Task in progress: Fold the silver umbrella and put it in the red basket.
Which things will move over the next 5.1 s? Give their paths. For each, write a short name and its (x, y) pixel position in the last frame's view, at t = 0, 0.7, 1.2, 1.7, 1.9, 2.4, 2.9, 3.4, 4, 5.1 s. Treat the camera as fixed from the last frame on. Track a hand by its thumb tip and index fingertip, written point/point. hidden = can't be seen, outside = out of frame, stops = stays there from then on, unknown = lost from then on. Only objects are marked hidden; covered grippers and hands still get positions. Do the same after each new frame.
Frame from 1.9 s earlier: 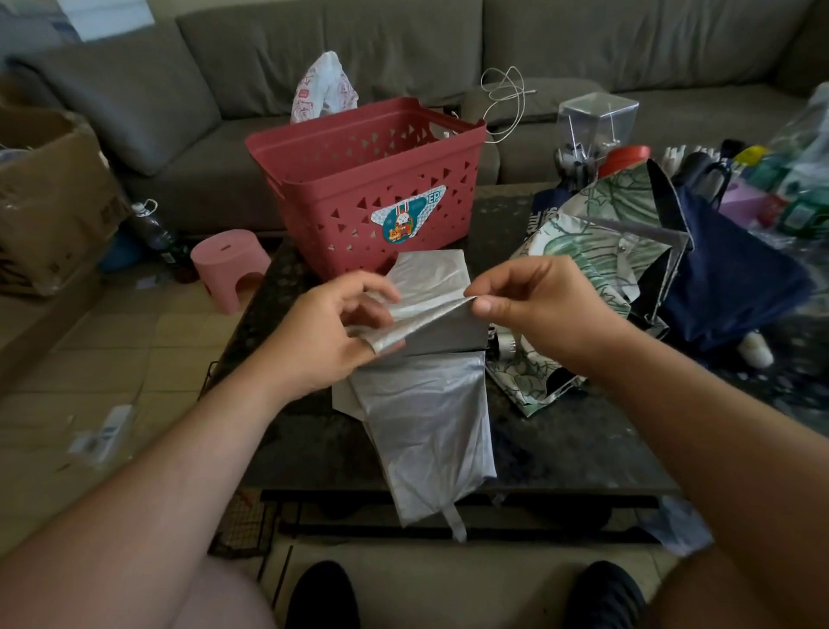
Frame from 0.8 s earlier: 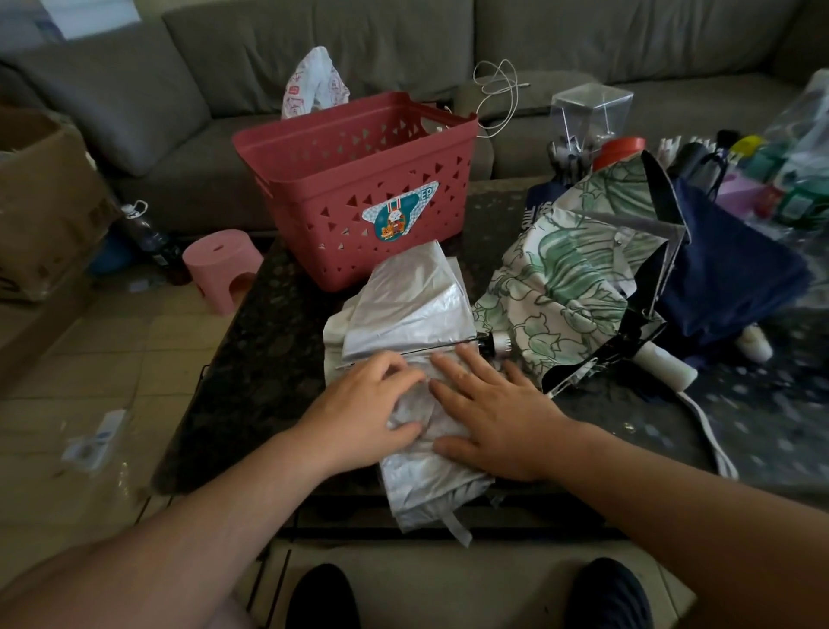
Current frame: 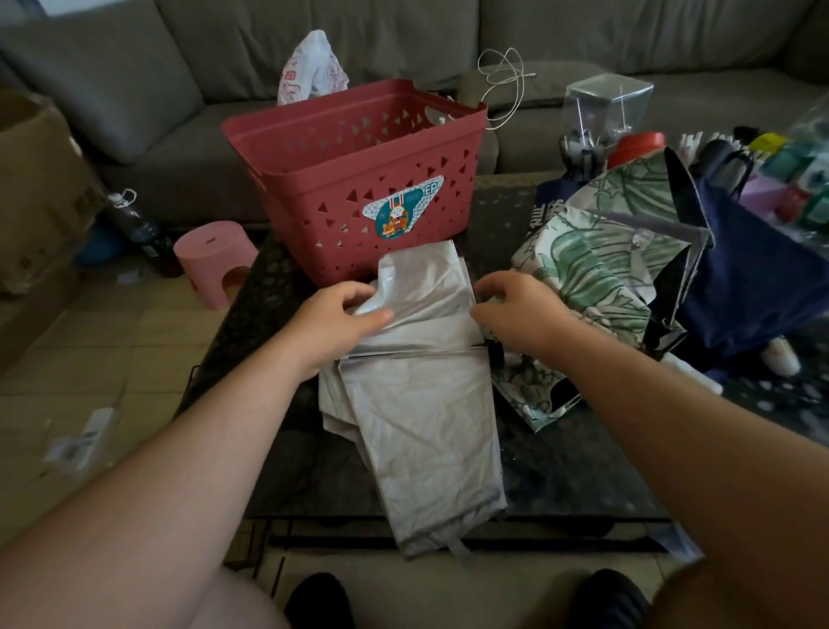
left hand: (397, 310)/(382, 300) (387, 321)/(392, 250) (393, 287)/(381, 234) (383, 260)/(382, 250) (383, 259)/(384, 249) (414, 336)/(402, 253) (363, 374)/(381, 359) (312, 371)/(340, 365) (432, 436)/(448, 394) (387, 313)/(376, 291)
right hand: (475, 305)/(474, 296) (462, 264)/(466, 254) (461, 287)/(483, 282) (460, 276)/(469, 267) (469, 263)/(473, 267) (456, 293)/(468, 289) (465, 420)/(466, 406) (471, 460)/(469, 446) (469, 507)/(463, 491) (483, 320)/(485, 283)

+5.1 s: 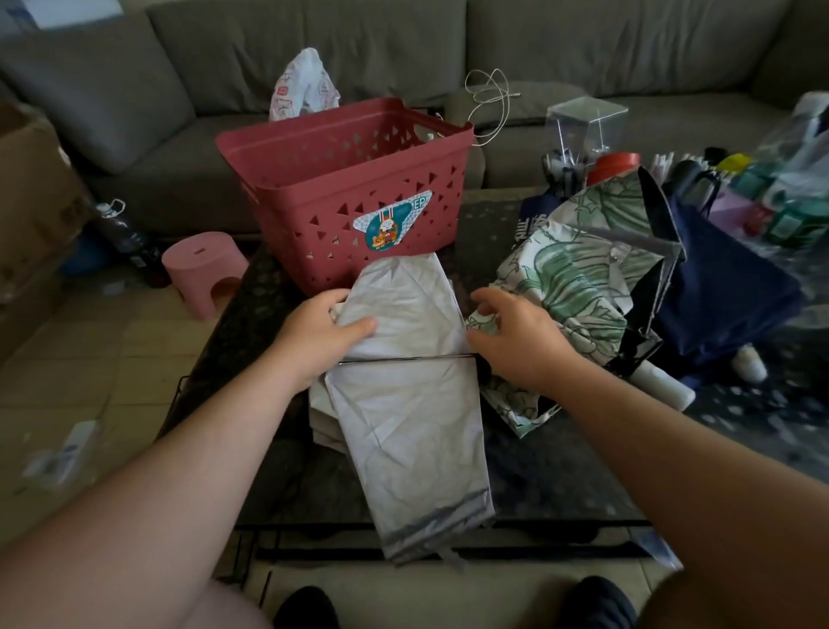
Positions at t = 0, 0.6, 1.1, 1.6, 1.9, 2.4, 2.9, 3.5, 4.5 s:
silver folding umbrella: (405, 379) (405, 372) (405, 377) (405, 382) (405, 384) (403, 383) (403, 385) (403, 387) (402, 400)
left hand: (376, 323)/(366, 302) (377, 309)/(370, 277) (379, 289)/(377, 278) (383, 296)/(359, 277) (379, 295)/(379, 281) (371, 282)/(372, 275) (374, 284)/(374, 269) (389, 293)/(391, 282) (371, 463)/(414, 455)
right hand: (469, 329)/(471, 294) (442, 312)/(448, 302) (448, 310)/(457, 289) (455, 299)/(458, 302) (453, 297)/(452, 284) (450, 310)/(468, 302) (457, 296)/(467, 296) (446, 324)/(459, 270) (419, 453)/(410, 388)

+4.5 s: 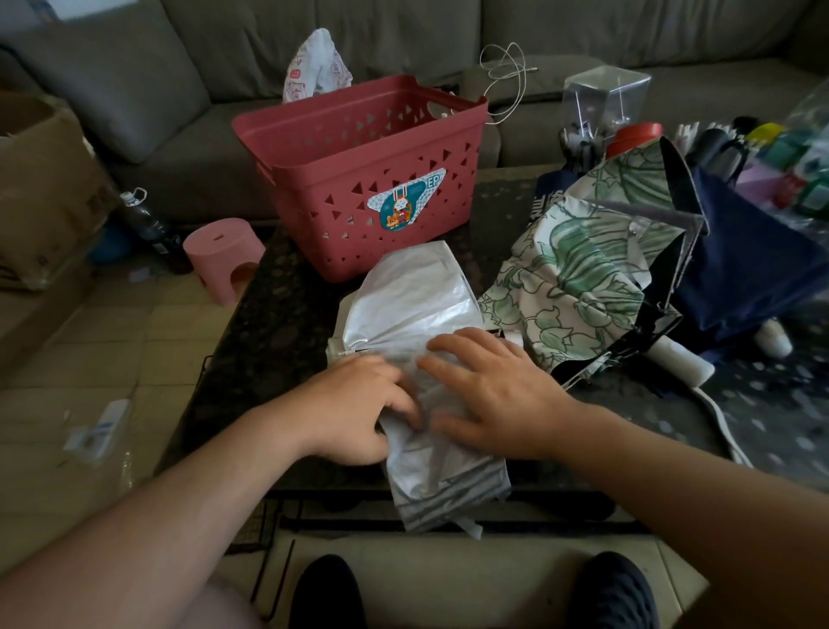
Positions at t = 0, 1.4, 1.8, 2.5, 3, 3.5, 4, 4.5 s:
silver folding umbrella: (417, 374) (419, 358) (421, 352) (422, 349) (420, 356) (421, 359) stops
left hand: (388, 434)/(430, 426) (380, 302)/(361, 273) (384, 286)/(371, 245) (393, 276)/(359, 206) (384, 267)/(381, 250) (391, 265)/(387, 254) (392, 264)/(389, 256) (420, 313)/(402, 249)
right hand: (435, 423)/(425, 362) (467, 312)/(475, 279) (462, 291)/(464, 286) (461, 271)/(472, 270) (467, 297)/(477, 290) (463, 307)/(475, 298) (463, 276)/(478, 281) (464, 297)/(470, 285)

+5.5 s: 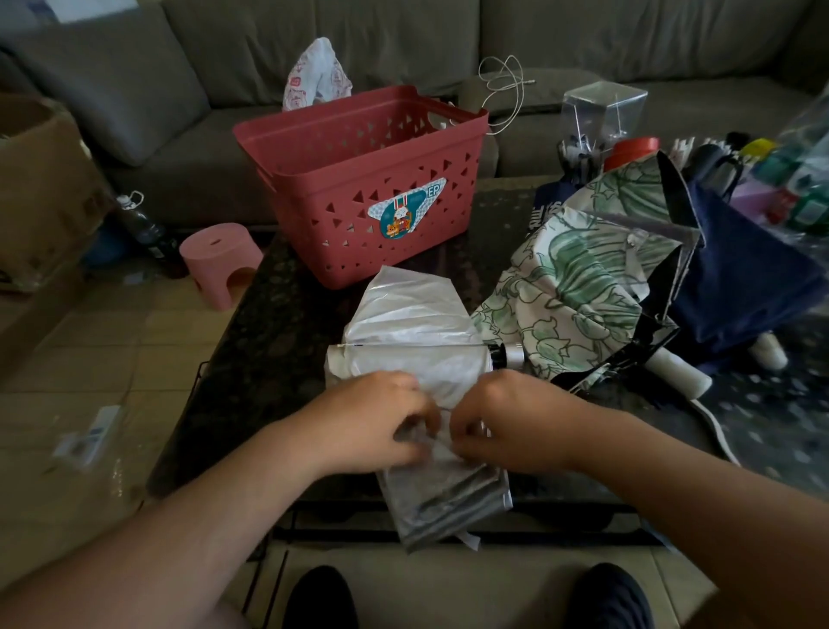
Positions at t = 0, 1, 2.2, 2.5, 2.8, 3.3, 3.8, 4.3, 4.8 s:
silver folding umbrella: (421, 383) (418, 373) (419, 381) (420, 377) (419, 379) (420, 384) (421, 391) (422, 399) (427, 405)
left hand: (430, 447)/(439, 426) (397, 301)/(395, 283) (388, 290)/(390, 268) (385, 272)/(392, 259) (386, 275)/(394, 260) (413, 327)/(407, 273) (355, 371)/(396, 373) (335, 380)/(380, 389) (377, 394)/(395, 405)
right hand: (455, 440)/(458, 443) (446, 384)/(453, 377) (458, 307)/(461, 306) (465, 291)/(480, 292) (469, 295)/(497, 290) (466, 311)/(474, 305) (475, 406)/(475, 394) (479, 481)/(463, 466) (498, 497)/(488, 487)

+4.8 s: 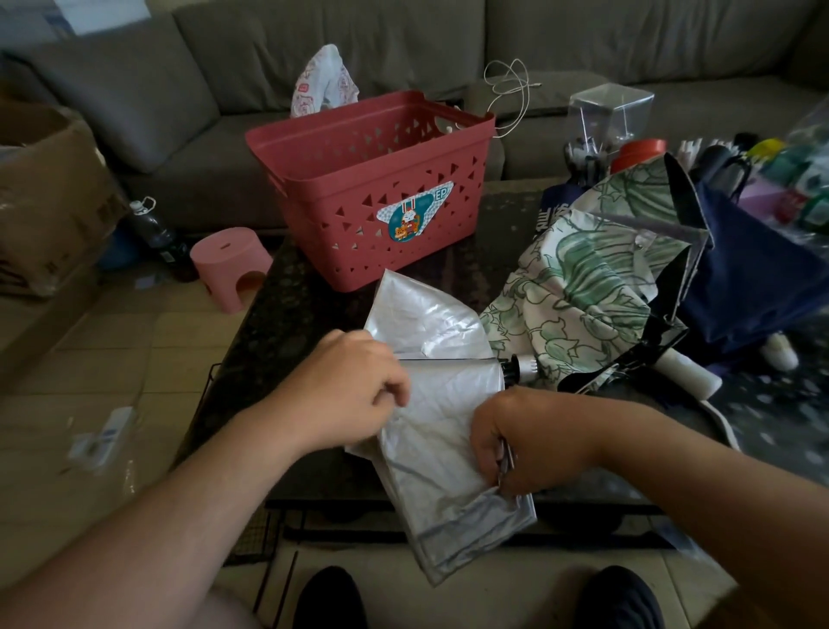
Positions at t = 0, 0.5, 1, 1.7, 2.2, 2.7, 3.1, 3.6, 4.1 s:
left hand: (387, 394)/(405, 405) (445, 482)/(435, 464) (391, 319)/(385, 323) (420, 288)/(415, 293) (408, 329)/(412, 307) (402, 356)/(395, 356) (377, 310)/(377, 312) (387, 300)/(380, 309) (378, 271)/(375, 269)
right hand: (508, 496)/(498, 486) (443, 414)/(438, 356) (446, 423)/(440, 356) (474, 342)/(468, 337) (493, 296)/(491, 304) (471, 298)/(462, 315) (469, 296)/(481, 301) (476, 280)/(470, 296) (464, 307)/(459, 277)

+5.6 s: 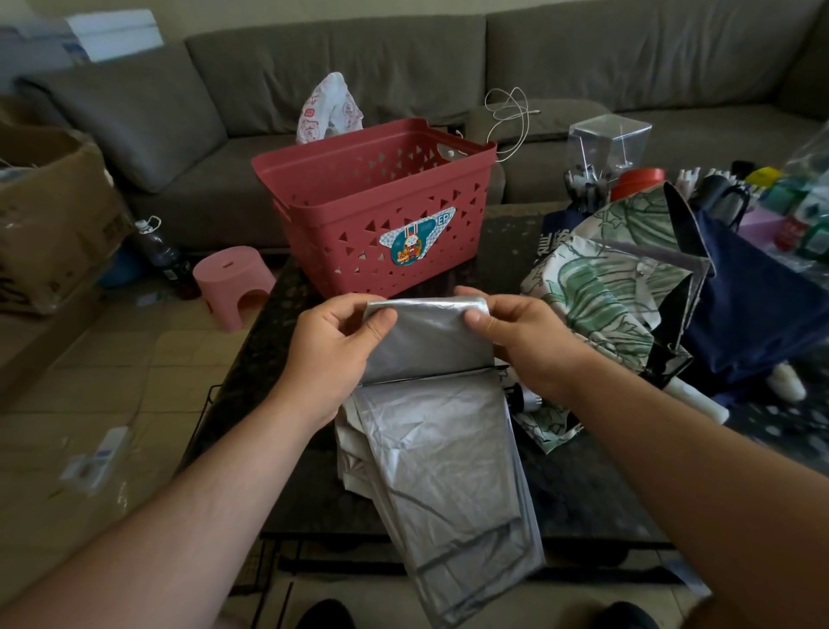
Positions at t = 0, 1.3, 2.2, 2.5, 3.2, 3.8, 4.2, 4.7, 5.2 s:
silver folding umbrella: (433, 429) (446, 463) (442, 478) (438, 476) (443, 479) (456, 481) (453, 480) (457, 487) (455, 488)
left hand: (390, 313)/(393, 303) (414, 418)/(407, 396) (397, 490)/(403, 470) (354, 413)/(379, 391) (399, 371)/(421, 353) (457, 450)/(442, 399) (457, 447)/(444, 400) (474, 463)/(417, 402) (458, 472)/(403, 402)
right hand: (464, 315)/(454, 313) (502, 403)/(500, 382) (456, 458)/(430, 384) (466, 464)/(428, 382) (490, 481)/(430, 390) (539, 420)/(520, 383) (530, 423)/(522, 405) (454, 447)/(440, 391) (459, 411)/(433, 362)

